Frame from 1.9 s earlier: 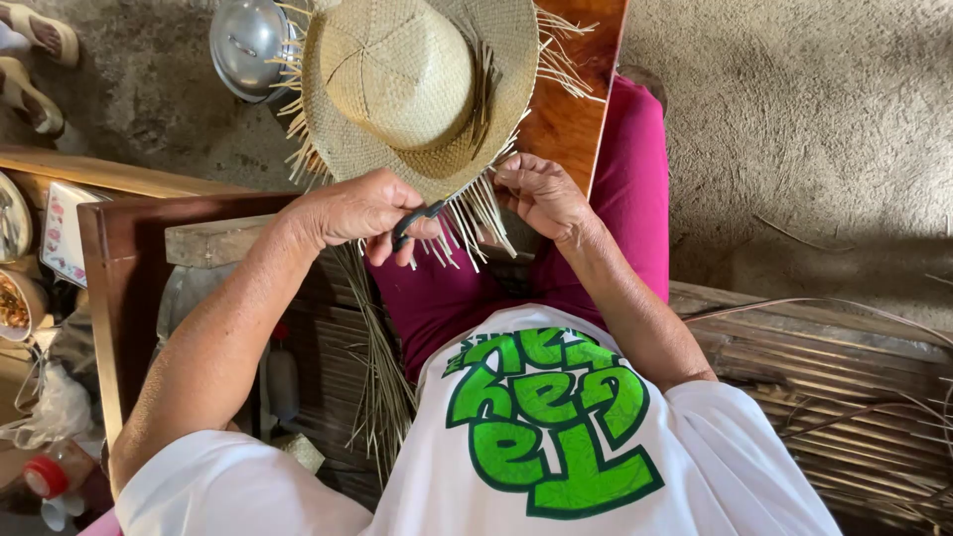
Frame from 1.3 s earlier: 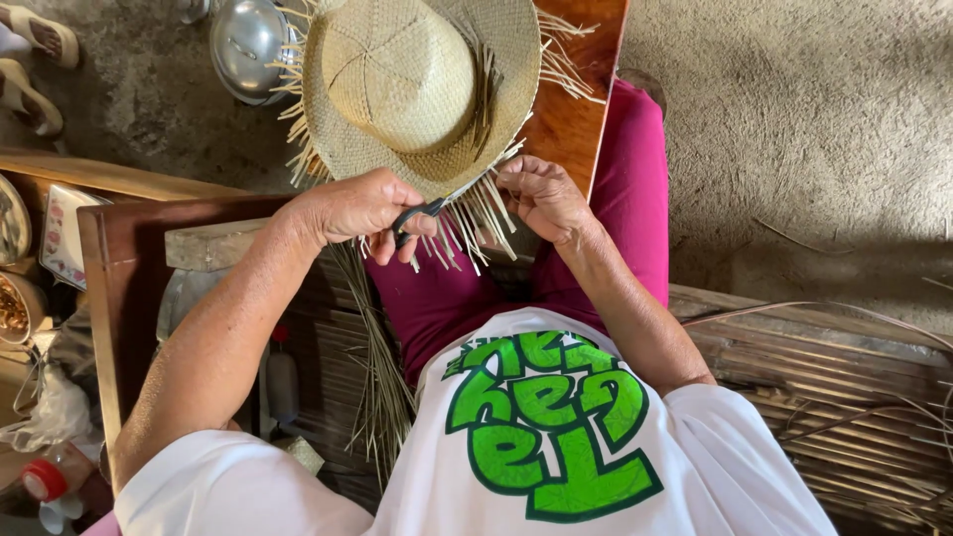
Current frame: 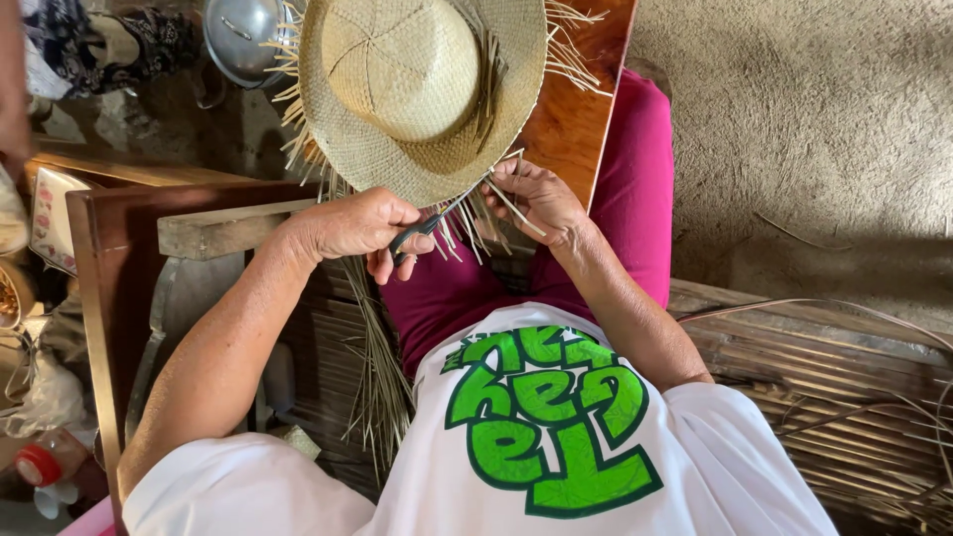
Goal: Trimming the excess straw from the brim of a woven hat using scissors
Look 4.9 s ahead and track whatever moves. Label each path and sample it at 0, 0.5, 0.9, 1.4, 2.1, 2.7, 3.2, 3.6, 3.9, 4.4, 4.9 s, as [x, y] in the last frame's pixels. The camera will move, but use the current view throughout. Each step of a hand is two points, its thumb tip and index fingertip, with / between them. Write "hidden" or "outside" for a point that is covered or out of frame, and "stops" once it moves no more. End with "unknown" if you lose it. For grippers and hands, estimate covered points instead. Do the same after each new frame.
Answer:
left hand: [438, 248]/[418, 260] [445, 243]/[423, 252] [443, 229]/[432, 239] [436, 245]/[428, 251] [435, 246]/[415, 256] [438, 235]/[425, 250] [431, 242]/[416, 254] [420, 257]/[398, 268] [424, 249]/[402, 259] [431, 237]/[411, 247] [429, 244]/[423, 252]

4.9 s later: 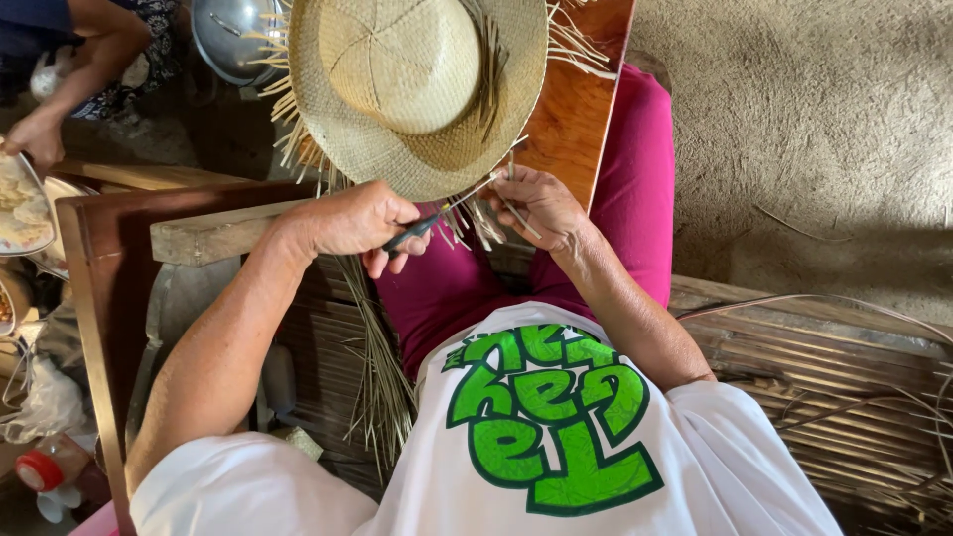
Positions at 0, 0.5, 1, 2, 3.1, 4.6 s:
black-handled scissors: [430, 220] [377, 193] [445, 188] [442, 182] [439, 229] [437, 211]
left hand: [428, 250]/[422, 258] [399, 223]/[399, 205] [438, 210]/[425, 175] [462, 203]/[427, 174] [449, 262]/[430, 268] [442, 242]/[423, 252]
right hand: [492, 184]/[491, 179] [475, 91]/[472, 63] [484, 187]/[484, 174] [501, 190]/[506, 182] [508, 178]/[511, 173] [513, 173]/[510, 167]

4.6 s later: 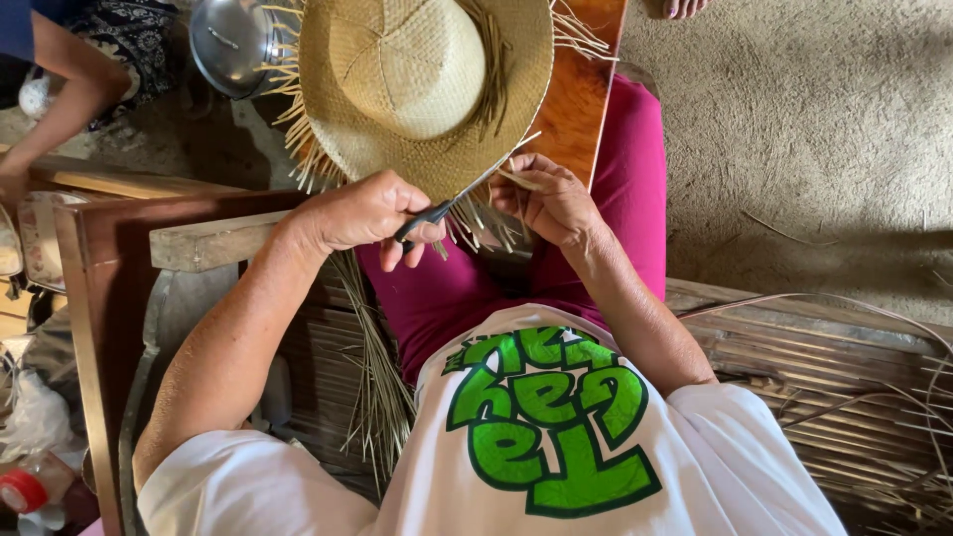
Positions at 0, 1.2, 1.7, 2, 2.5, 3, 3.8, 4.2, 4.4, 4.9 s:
black-handled scissors: [441, 208] [434, 229] [434, 217] [435, 209] [433, 216] [423, 227] [427, 214] [430, 218] [425, 214] [417, 223]
left hand: [446, 238]/[427, 248] [441, 267]/[419, 273] [436, 249]/[419, 256] [438, 239]/[420, 247] [436, 251]/[423, 256] [425, 269]/[400, 275] [429, 248]/[411, 256] [433, 248]/[412, 255] [429, 249]/[407, 255] [423, 261]/[400, 269]
right hand: [512, 174]/[509, 169] [497, 180]/[499, 176] stops

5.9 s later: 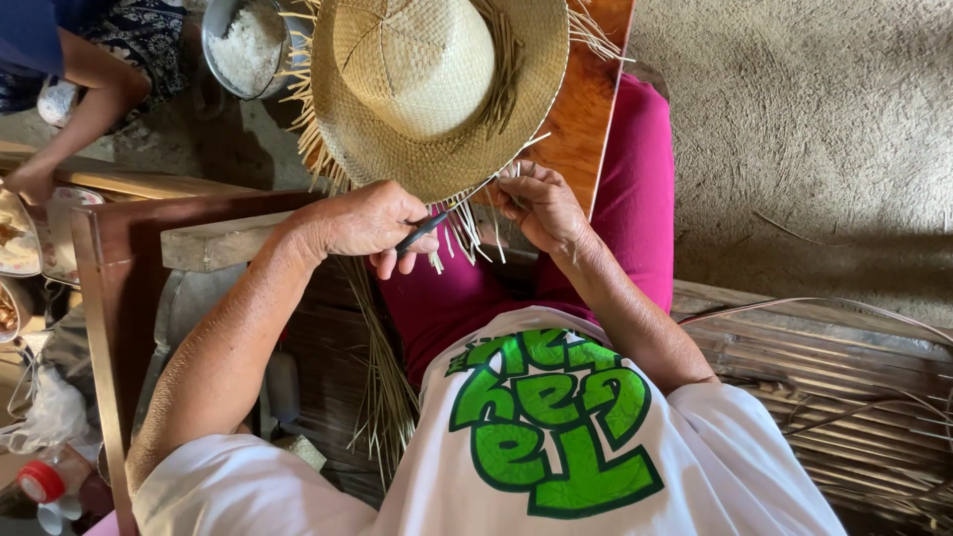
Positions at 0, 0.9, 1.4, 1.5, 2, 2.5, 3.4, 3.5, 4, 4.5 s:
black-handled scissors: [436, 219] [402, 191] [447, 201] [452, 202] [446, 194] [458, 190] [457, 230] [456, 228] [457, 223] [454, 209]
left hand: [440, 250]/[422, 258] [442, 212]/[418, 186] [451, 205]/[435, 178] [453, 205]/[439, 181] [475, 193]/[437, 174] [487, 196]/[449, 171] [462, 269]/[442, 271] [462, 265]/[442, 268] [462, 253]/[453, 256] [459, 231]/[449, 237]
right hand: [501, 182]/[502, 180] [522, 82]/[446, 85] [528, 166]/[526, 185] [510, 194]/[512, 200] [523, 168]/[523, 169] [520, 183]/[526, 181] stops

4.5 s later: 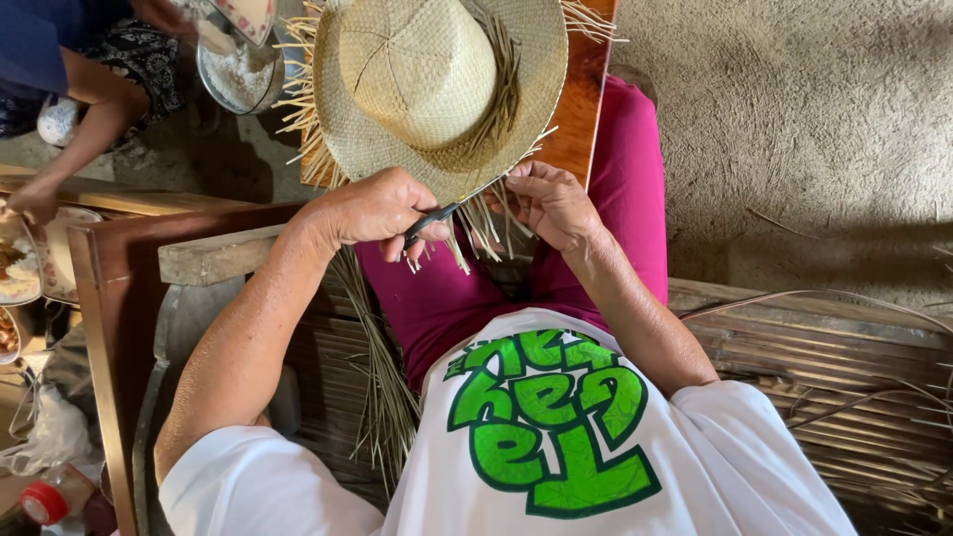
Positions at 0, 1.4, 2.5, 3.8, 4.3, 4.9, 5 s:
black-handled scissors: [444, 211] [431, 232] [434, 231] [440, 220] [435, 228] stops
left hand: [449, 234]/[439, 240] [435, 268]/[415, 274] [433, 269]/[409, 271] [439, 245]/[438, 248] [434, 264]/[420, 268] [429, 270]/[406, 271] [430, 265]/[411, 266]
right hand: [506, 181]/[511, 179] [493, 195]/[496, 189] [500, 189]/[502, 185] [498, 190]/[499, 183] [495, 195]/[499, 186] stops

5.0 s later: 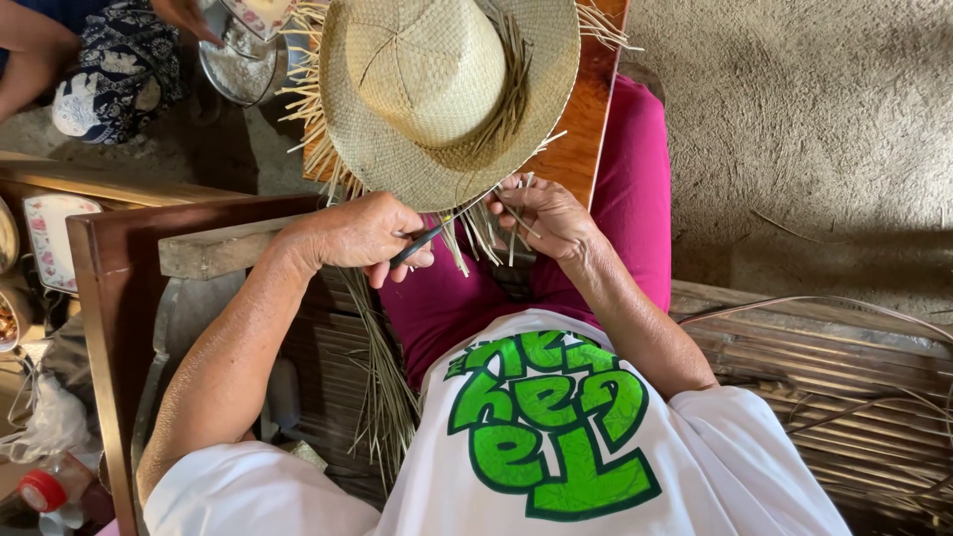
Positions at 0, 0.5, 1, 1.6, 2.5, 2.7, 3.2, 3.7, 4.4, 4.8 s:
black-handled scissors: [436, 229] [439, 221] [443, 216] [428, 233] [431, 222] [434, 215] [424, 214] [377, 182] [444, 185] [461, 188]
left hand: [434, 267]/[414, 267] [437, 250]/[428, 253] [438, 247]/[441, 242] [423, 271]/[415, 271] [428, 251]/[418, 252] [431, 251]/[423, 252] [426, 246]/[425, 246] [410, 201]/[384, 164] [453, 206]/[422, 177] [471, 210]/[441, 181]
right hand: [498, 197]/[499, 187] [502, 198]/[501, 188] [499, 197]/[499, 189] [493, 202]/[500, 197] [495, 197]/[500, 193] [496, 195]/[503, 190] [502, 194]/[503, 190] [511, 88]/[494, 61] [488, 189]/[492, 186] [508, 193]/[518, 194]

